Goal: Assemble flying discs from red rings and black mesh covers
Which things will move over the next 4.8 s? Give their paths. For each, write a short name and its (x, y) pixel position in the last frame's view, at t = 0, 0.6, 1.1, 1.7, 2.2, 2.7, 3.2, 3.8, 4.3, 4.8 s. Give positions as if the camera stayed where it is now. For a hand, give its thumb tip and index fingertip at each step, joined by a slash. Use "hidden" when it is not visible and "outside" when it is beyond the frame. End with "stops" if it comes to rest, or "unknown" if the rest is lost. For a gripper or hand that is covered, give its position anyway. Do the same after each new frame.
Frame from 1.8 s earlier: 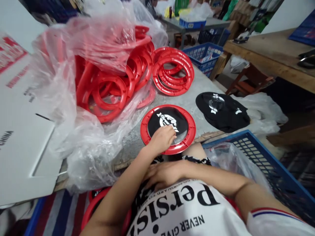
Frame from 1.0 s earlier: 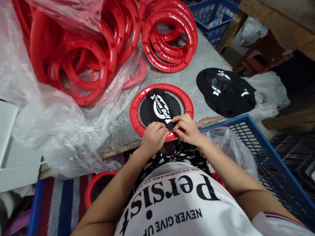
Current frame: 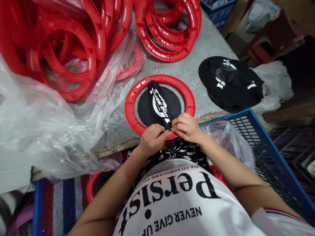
red plastic ring: (160, 107) (160, 107) (160, 106) (161, 106) (161, 108) (158, 111) (165, 118) (167, 120) (168, 128) (165, 130)
black mesh cover with white logo: (159, 106) (160, 106) (160, 105) (160, 105) (159, 107) (158, 108) (162, 115) (166, 116) (165, 123) (161, 122)
left hand: (166, 135)/(170, 134) (166, 135)/(171, 133) (166, 134)/(169, 134) (169, 136)/(170, 134) (143, 121)/(146, 115) (145, 115)/(140, 108) (148, 109)/(150, 106) (150, 104)/(150, 102) (153, 107)/(154, 104) (152, 104)/(152, 99)
right hand: (173, 129)/(173, 132) (174, 130)/(173, 133) (175, 129)/(175, 133) (177, 130)/(176, 133) (177, 125)/(174, 122) (168, 128)/(169, 125) (169, 115)/(169, 109) (188, 120)/(191, 121) (178, 130)/(184, 131) (158, 103)/(158, 104)

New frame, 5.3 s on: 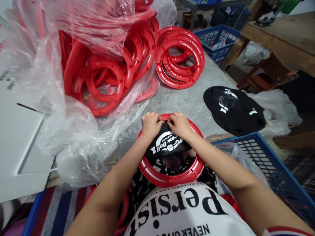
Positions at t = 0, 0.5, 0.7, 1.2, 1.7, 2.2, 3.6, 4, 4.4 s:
red plastic ring: (171, 150) (172, 150) (173, 150) (172, 150) (173, 150) (173, 150) (167, 135) (165, 132) (165, 132)
black mesh cover with white logo: (168, 141) (169, 141) (168, 141) (169, 140) (170, 141) (169, 141) (166, 129) (164, 127) (163, 127)
left hand: (161, 121)/(161, 121) (157, 121)/(161, 120) (157, 121)/(161, 122) (164, 126)/(162, 123) (162, 123)/(161, 123) (159, 120)/(160, 122) (156, 108)/(158, 106) (166, 131)/(166, 134) (169, 146)/(168, 141)
right hand: (169, 122)/(168, 123) (165, 121)/(165, 121) (167, 124)/(166, 123) (167, 120)/(167, 122) (165, 122)/(165, 121) (164, 119)/(165, 120) (167, 106)/(164, 105) (178, 141)/(177, 141) (173, 140)/(175, 141)

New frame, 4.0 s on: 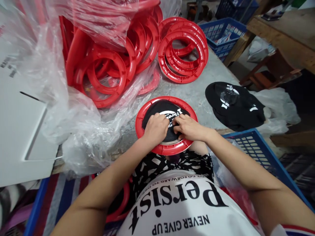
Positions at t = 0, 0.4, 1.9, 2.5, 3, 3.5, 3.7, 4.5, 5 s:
left hand: (167, 124)/(167, 126) (170, 139)/(169, 134) (172, 150)/(172, 152) (172, 150)/(172, 152) (172, 150)/(172, 153) (172, 150)/(170, 154) (172, 150)/(170, 154) (172, 149)/(169, 153) (155, 125)/(156, 123)
right hand: (178, 134)/(177, 134) (173, 133)/(176, 134) (178, 146)/(179, 149) (178, 146)/(179, 148) (177, 147)/(179, 149) (178, 146)/(179, 149) (178, 146)/(180, 148) (178, 148)/(182, 149) (186, 118)/(190, 110)

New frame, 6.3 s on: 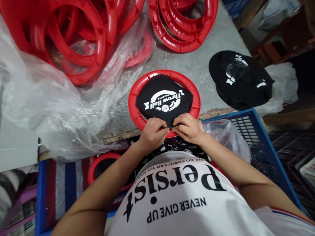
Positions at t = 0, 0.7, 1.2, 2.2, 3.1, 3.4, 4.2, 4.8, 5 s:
red plastic ring: (164, 104) (164, 103) (164, 105) (168, 132) (172, 134) stops
black mesh cover with white logo: (164, 101) (164, 100) (164, 101) (169, 132) (173, 134) (173, 133) stops
left hand: (166, 130)/(167, 133) (166, 131)/(166, 136) (166, 131)/(168, 131) (164, 110)/(161, 110) (171, 109)/(170, 109) (168, 109)/(169, 107) (172, 101)/(173, 103) (170, 99)/(170, 102) (170, 99)/(170, 103)
right hand: (174, 129)/(176, 133) (174, 132)/(175, 133) (175, 134)/(173, 129) (196, 122)/(202, 108) (179, 101)/(178, 100) (178, 105)/(177, 103) (178, 101)/(179, 103) stops

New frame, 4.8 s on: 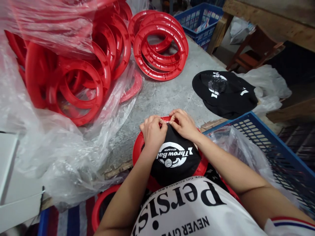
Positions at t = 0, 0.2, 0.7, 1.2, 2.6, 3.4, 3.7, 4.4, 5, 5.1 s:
left hand: (163, 123)/(164, 125) (163, 122)/(164, 125) (153, 136)/(157, 130) (157, 137)/(155, 138) (153, 128)/(154, 130) (152, 127)/(153, 129) (150, 127)/(151, 130) stops
right hand: (170, 122)/(172, 123) (171, 121)/(172, 123) (167, 126)/(165, 123) (163, 128)/(164, 128) (163, 125)/(162, 126) (163, 123)/(164, 125) (162, 122)/(164, 124) (163, 121)/(164, 124) (155, 127)/(156, 129) (155, 126)/(156, 129)

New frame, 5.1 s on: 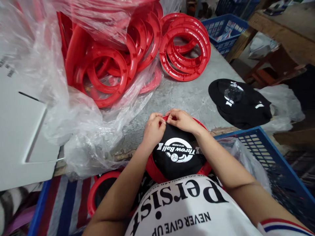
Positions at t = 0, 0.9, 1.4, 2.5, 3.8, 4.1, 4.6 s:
left hand: (163, 123)/(165, 124) (163, 124)/(165, 125) (162, 124)/(164, 126) (160, 129)/(160, 130) (152, 127)/(156, 124) (154, 127)/(158, 126) (162, 124)/(163, 126)
right hand: (168, 121)/(169, 124) (169, 121)/(171, 124) (169, 121)/(171, 124) (164, 125)/(164, 126) (171, 107)/(169, 107) (174, 116)/(174, 117) (169, 121)/(170, 122)

